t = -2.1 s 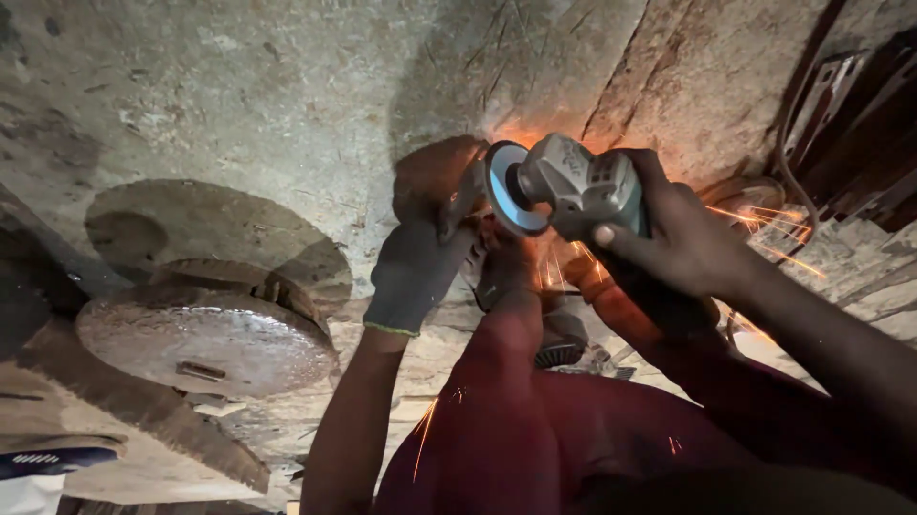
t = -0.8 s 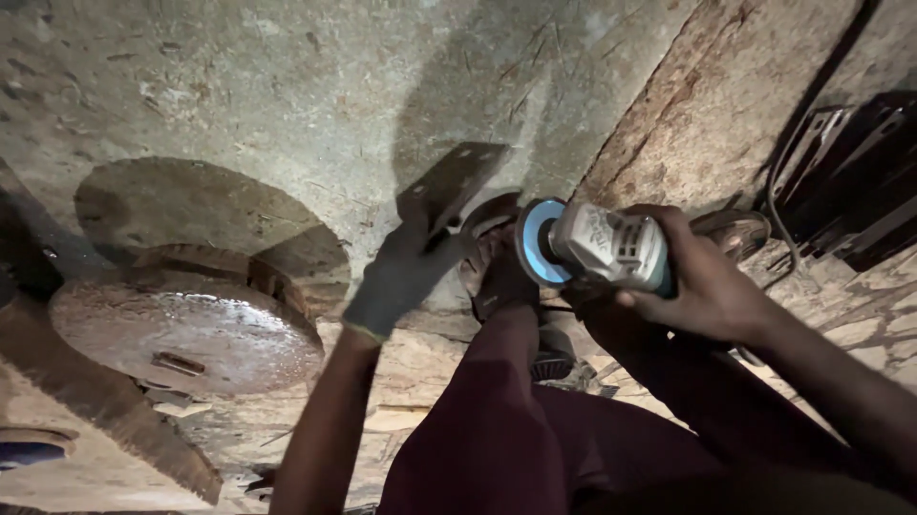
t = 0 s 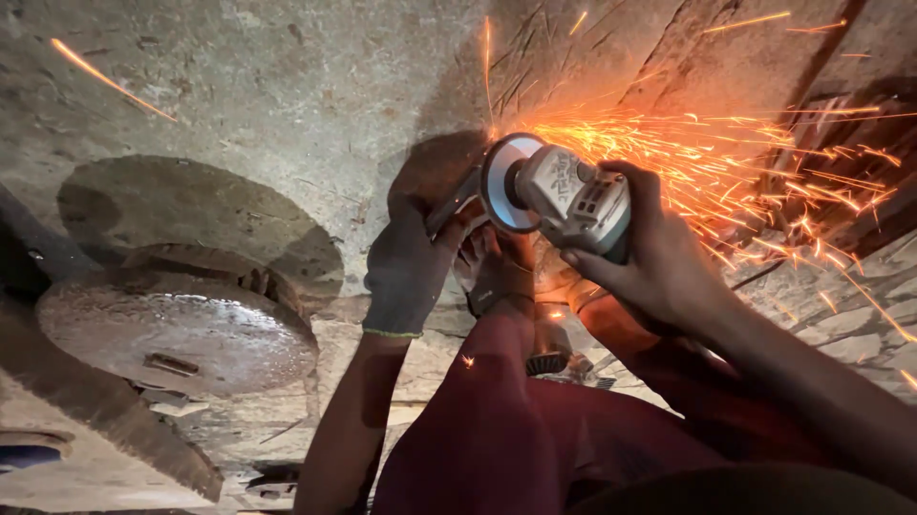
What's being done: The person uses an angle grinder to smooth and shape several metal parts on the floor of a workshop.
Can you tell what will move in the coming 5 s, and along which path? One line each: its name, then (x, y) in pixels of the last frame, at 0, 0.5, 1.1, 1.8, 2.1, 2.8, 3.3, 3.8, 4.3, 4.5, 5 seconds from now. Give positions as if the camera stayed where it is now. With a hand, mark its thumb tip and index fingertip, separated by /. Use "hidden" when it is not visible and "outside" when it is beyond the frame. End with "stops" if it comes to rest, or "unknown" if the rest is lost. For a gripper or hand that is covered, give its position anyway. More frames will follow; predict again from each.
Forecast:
angle grinder with blue disc: (590, 212) (604, 207) (613, 214) (649, 209) (634, 224) (632, 226) (626, 228) (624, 230) (635, 223) (635, 223) (629, 227)
slotted steel bracket: (456, 200) (458, 198) (463, 191) (380, 145) (389, 141) (407, 161) (409, 168) (371, 184) (420, 223) (410, 212) (381, 135)
left hand: (460, 222)/(425, 206) (463, 223)/(416, 198) (461, 225)/(424, 197) (475, 246)/(472, 219) (417, 192)/(362, 144) (430, 212)/(385, 171) (418, 204)/(383, 161) (360, 248)/(396, 190) (322, 225)/(425, 213) (322, 213)/(421, 194) (361, 171)/(378, 161)
right hand: (575, 258)/(615, 164) (589, 248)/(626, 162) (600, 249)/(629, 164) (632, 243)/(670, 149) (616, 258)/(659, 171) (612, 266)/(654, 170) (611, 264)/(646, 172) (613, 256)/(641, 171) (617, 250)/(652, 167) (616, 250)/(654, 169) (613, 252)/(644, 167)

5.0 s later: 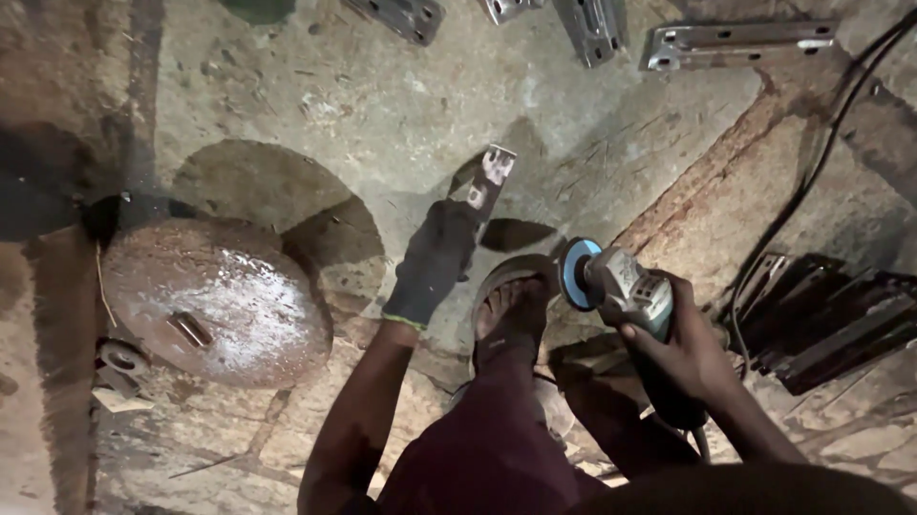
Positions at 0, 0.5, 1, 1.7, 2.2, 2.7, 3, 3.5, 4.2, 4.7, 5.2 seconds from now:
angle grinder with blue disc: (642, 315) (643, 307) (648, 302) (798, 439) (706, 385) (691, 365) (702, 369) (689, 370) (761, 386) (874, 311) (657, 235)
slotted steel bracket: (481, 193) (483, 201) (493, 209) hidden hidden hidden hidden hidden hidden hidden hidden
slotted rusty steel bracket: hidden hidden hidden (828, 317) (828, 317) (784, 308) (819, 335) (797, 224) (552, 211) (530, 232) (553, 227)
left hand: (461, 212)/(467, 212) (395, 187)/(485, 204) (478, 234)/(478, 251) (672, 164)/(703, 107) (874, 328)/(889, 309) (825, 289)/(816, 280) (819, 320)/(814, 307) (797, 214)/(755, 195) (525, 230)/(523, 196) (523, 265)/(528, 242) (610, 275)/(630, 269)
right hand: (627, 330)/(659, 274) (627, 327)/(662, 268) (628, 322)/(665, 263) (760, 473)/(832, 378) (689, 423)/(741, 357) (669, 399)/(719, 346) (679, 404)/(735, 347) (668, 408)/(711, 343) (719, 425)/(805, 359) (829, 368)/outside (612, 265)/(708, 215)

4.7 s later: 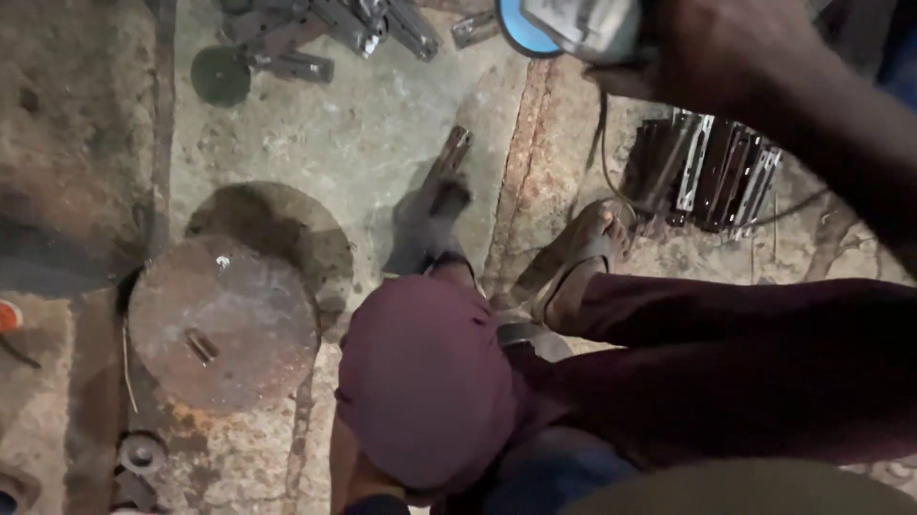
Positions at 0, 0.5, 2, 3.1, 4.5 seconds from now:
angle grinder with blue disc: (609, 29) (522, 114) (542, 108) (525, 138) (506, 134)
slotted rusty steel bracket: (447, 163) (458, 148) (459, 134) (443, 151) (443, 151)
left hand: (461, 201)/(461, 189) (527, 178)/(546, 176) (511, 180)/(498, 154) (559, 176)/(561, 165) (535, 161)/(550, 160)
right hand: (619, 77)/(639, 23) (509, 152)/(541, 82) (529, 134)/(572, 66) (524, 157)/(512, 95) (515, 156)/(496, 95)

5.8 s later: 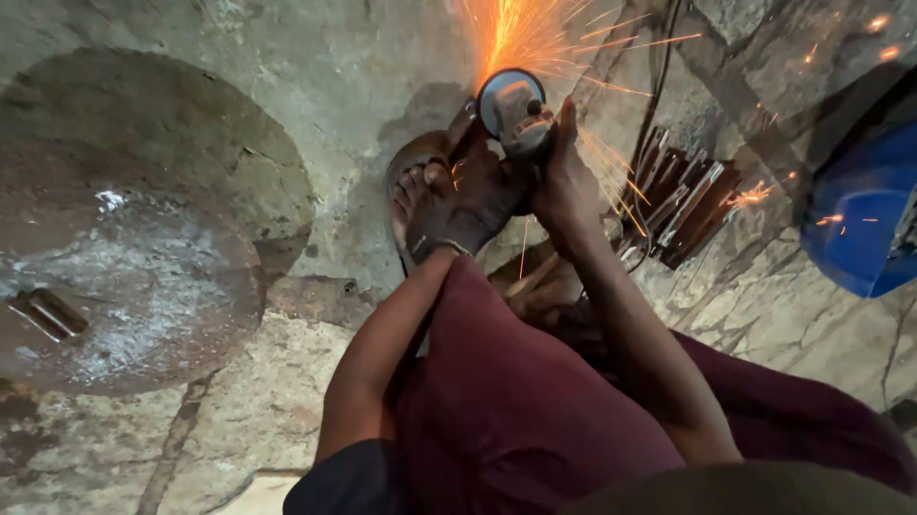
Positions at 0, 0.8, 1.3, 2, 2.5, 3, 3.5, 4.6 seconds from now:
left hand: (524, 173)/(523, 176) (532, 179)/(530, 181) (515, 158)/(531, 162) (533, 161)/(541, 158) (538, 166)/(544, 162) (537, 160)/(543, 163) (532, 161)/(543, 163) (539, 167)/(547, 173)
right hand: (518, 168)/(578, 101) (527, 173)/(562, 101) (528, 166)/(569, 95) (535, 159)/(563, 88) (526, 153)/(562, 92) (536, 164)/(567, 93) (540, 163)/(568, 91) (544, 163)/(566, 94)

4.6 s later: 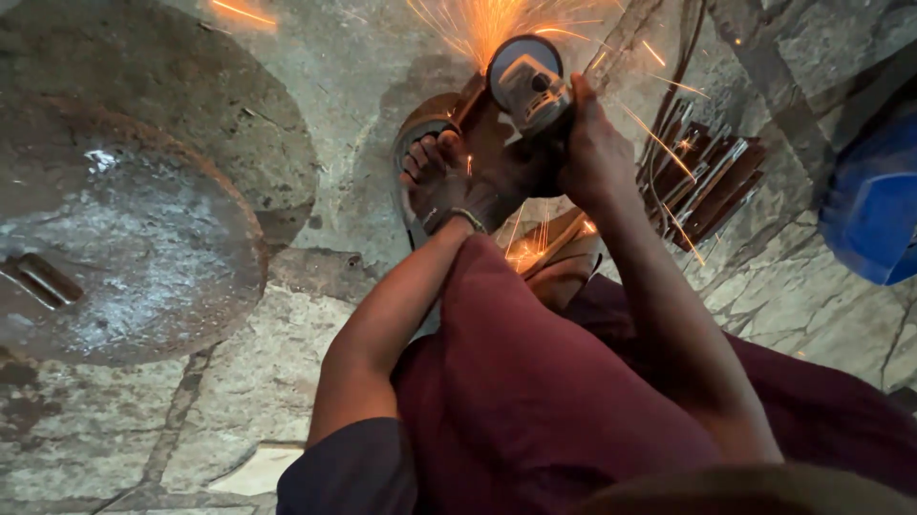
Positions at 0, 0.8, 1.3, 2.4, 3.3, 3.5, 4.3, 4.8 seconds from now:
angle grinder with blue disc: (542, 109) (548, 101) (546, 105) (538, 99) (536, 96) (537, 98) (535, 97) (524, 96)
left hand: (551, 151)/(559, 157) (546, 136)/(556, 142) (548, 138)/(558, 148) (548, 138)/(548, 138) (545, 131)/(554, 134) (546, 133)/(555, 132) (545, 140)/(549, 127) (543, 141)/(551, 132)
right hand: (559, 147)/(586, 73) (546, 137)/(583, 70) (552, 139)/(589, 67) (550, 135)/(578, 65) (547, 135)/(569, 60) (544, 132)/(571, 58) (541, 137)/(564, 56) (537, 138)/(554, 50)

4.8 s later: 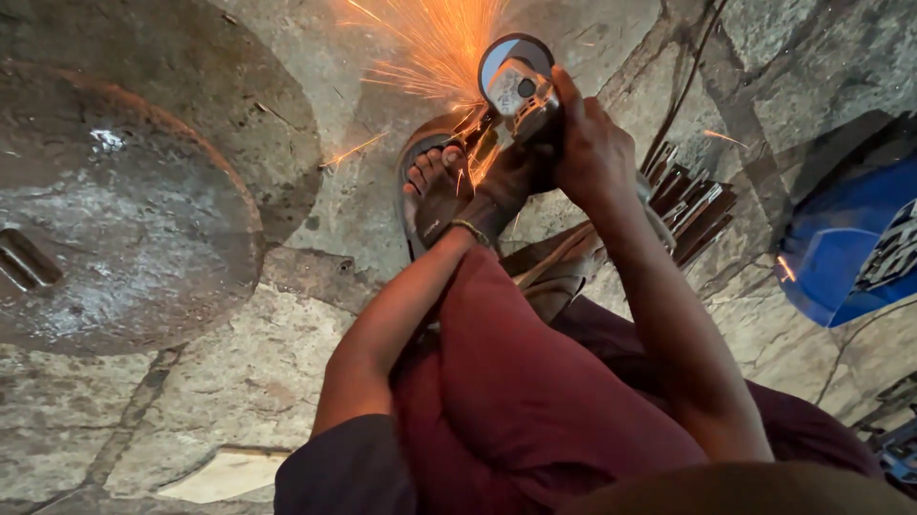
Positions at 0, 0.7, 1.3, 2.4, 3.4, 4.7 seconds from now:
angle grinder with blue disc: (532, 109) (531, 110) (538, 113) (539, 116) (550, 113) (574, 163)
left hand: (545, 155)/(553, 146) (533, 147)/(544, 147) (536, 147)/(548, 140) (543, 157)/(550, 156) (524, 142)/(551, 145) (270, 56)/(293, 55)
right hand: (544, 150)/(569, 66) (543, 147)/(569, 69) (542, 151)/(574, 75) (552, 156)/(583, 77) (557, 152)/(595, 75) (560, 172)/(606, 120)

